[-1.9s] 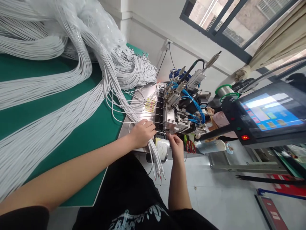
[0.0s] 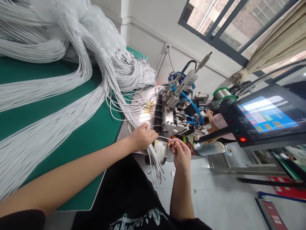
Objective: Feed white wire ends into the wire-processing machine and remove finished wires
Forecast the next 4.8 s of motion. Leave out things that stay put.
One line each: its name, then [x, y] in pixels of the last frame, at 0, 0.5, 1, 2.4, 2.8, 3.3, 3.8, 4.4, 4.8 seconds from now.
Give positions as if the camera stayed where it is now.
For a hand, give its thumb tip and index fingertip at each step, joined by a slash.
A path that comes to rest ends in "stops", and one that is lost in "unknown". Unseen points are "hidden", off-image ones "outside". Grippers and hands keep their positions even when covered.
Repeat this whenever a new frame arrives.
single white wire: hidden hidden hidden [161, 164] [170, 149] [169, 143] [166, 138] [162, 135] [161, 135]
left hand: [154, 135]/[154, 137] [155, 135]/[158, 134] [154, 136]/[156, 134] [155, 134]/[159, 132] [160, 148]/[162, 145] [160, 146]/[163, 142] [156, 138]/[162, 137] [152, 136]/[155, 134] [152, 136]/[152, 136]
right hand: [177, 140]/[173, 139] [168, 137]/[168, 139] [168, 136]/[169, 142] [163, 168]/[162, 169] [179, 152]/[179, 153] [179, 141]/[175, 139] [172, 139]/[171, 139] [167, 135]/[169, 141] [168, 137]/[168, 141]

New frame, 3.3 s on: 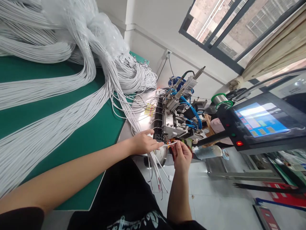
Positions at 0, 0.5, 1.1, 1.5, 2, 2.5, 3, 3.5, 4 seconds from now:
bunch of white wires: [146, 144] [146, 141] [146, 139] [146, 137] [145, 138] [147, 144] [146, 144] [146, 141] [146, 140]
single white wire: [168, 145] [166, 140] [162, 137] [161, 137] hidden hidden hidden hidden hidden
single white wire: hidden hidden hidden hidden hidden [169, 154] [169, 146] [164, 138] [163, 137]
left hand: [160, 147]/[163, 144] [156, 140]/[162, 139] [153, 137]/[155, 136] [152, 137]/[152, 137] [153, 136]/[157, 134] [158, 145]/[161, 147] [157, 144]/[163, 143] [155, 138]/[160, 137] [156, 137]/[159, 136]
right hand: [178, 143]/[174, 142] [172, 141]/[170, 141] [166, 137]/[168, 143] [167, 139]/[167, 143] [174, 154]/[172, 157] [178, 155]/[177, 157] [179, 145]/[177, 145] [168, 142]/[168, 142] [169, 137]/[167, 141]

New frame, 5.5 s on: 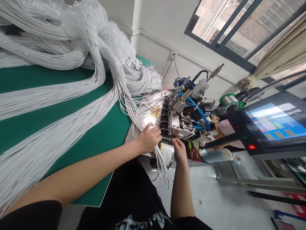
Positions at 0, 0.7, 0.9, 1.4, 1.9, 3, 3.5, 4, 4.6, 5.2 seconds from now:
bunch of white wires: [151, 139] [153, 141] [152, 141] [153, 145] [154, 144] [152, 142] stops
single white wire: hidden hidden [165, 164] [174, 152] [173, 151] [172, 145] [171, 142] [167, 139] hidden hidden
left hand: [157, 139]/[158, 139] [160, 138]/[167, 138] [160, 138]/[167, 138] [166, 149]/[168, 147] [166, 145]/[171, 142] [165, 144]/[162, 145] [163, 141]/[167, 141] [158, 138]/[162, 138] [159, 138]/[168, 134] [159, 137]/[167, 137]
right hand: [173, 140]/[174, 146] [167, 168]/[167, 171] [168, 171]/[171, 175] [183, 156]/[182, 157] [180, 156]/[181, 157] [184, 144]/[181, 141] [175, 143]/[174, 144] [173, 139]/[174, 145] [178, 145]/[178, 151] [180, 167]/[180, 171]

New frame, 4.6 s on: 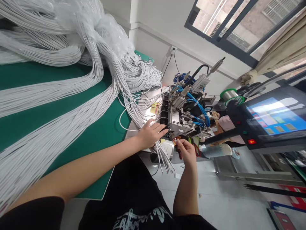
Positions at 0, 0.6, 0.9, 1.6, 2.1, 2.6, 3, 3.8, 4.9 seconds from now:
single white wire: hidden hidden [169, 162] [174, 144] [170, 137] [167, 135] [167, 134] hidden hidden
single white wire: hidden hidden hidden hidden hidden hidden hidden [173, 148] [170, 138]
left hand: [159, 134]/[167, 130] [159, 133]/[167, 133] [161, 133]/[167, 134] [165, 144]/[164, 144] [160, 139]/[165, 136] [158, 137]/[160, 136] [158, 138]/[161, 134] [163, 137]/[168, 138] [163, 137]/[167, 137]
right hand: [178, 141]/[178, 146] [180, 162]/[180, 166] [174, 171]/[174, 173] [185, 141]/[184, 145] [175, 138]/[174, 142] [172, 136]/[174, 141] [174, 138]/[174, 145] [180, 150]/[179, 153] [175, 137]/[174, 140]

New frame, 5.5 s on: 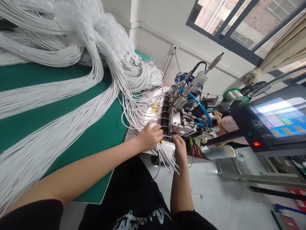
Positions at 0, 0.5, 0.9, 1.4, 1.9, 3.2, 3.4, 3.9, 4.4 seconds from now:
single white wire: hidden hidden hidden [180, 149] [175, 143] [171, 139] [170, 137] [168, 135] [167, 133]
left hand: [158, 136]/[163, 136] [156, 138]/[162, 135] [163, 135]/[165, 133] [166, 144]/[172, 144] [166, 141]/[163, 142] [164, 138]/[167, 138] [162, 137]/[164, 137] [160, 137]/[163, 136] [158, 138]/[162, 135]
right hand: [174, 136]/[175, 141] [177, 139]/[176, 145] [179, 158]/[177, 157] [188, 152]/[187, 153] [187, 141]/[184, 142] [176, 139]/[175, 140] [175, 139]/[174, 141] [174, 136]/[175, 141] [178, 139]/[177, 145]

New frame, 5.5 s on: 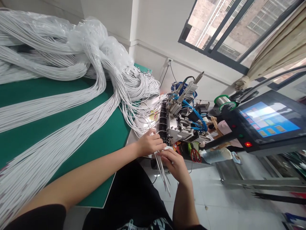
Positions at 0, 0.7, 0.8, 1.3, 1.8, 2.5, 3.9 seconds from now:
single white wire: [160, 153] [175, 147] [175, 146] [170, 142] [166, 140] [166, 141] hidden
left hand: [163, 145]/[164, 145] [165, 150]/[167, 145] [164, 147]/[165, 145] [158, 142]/[165, 141] [157, 141]/[161, 140] [157, 142]/[161, 139] [165, 156]/[169, 147]
right hand: [163, 157]/[157, 156] [186, 147]/[185, 145] [187, 146]/[184, 144] [174, 144]/[173, 144] [171, 141]/[172, 146] [174, 143]/[174, 148] [188, 147]/[186, 147]

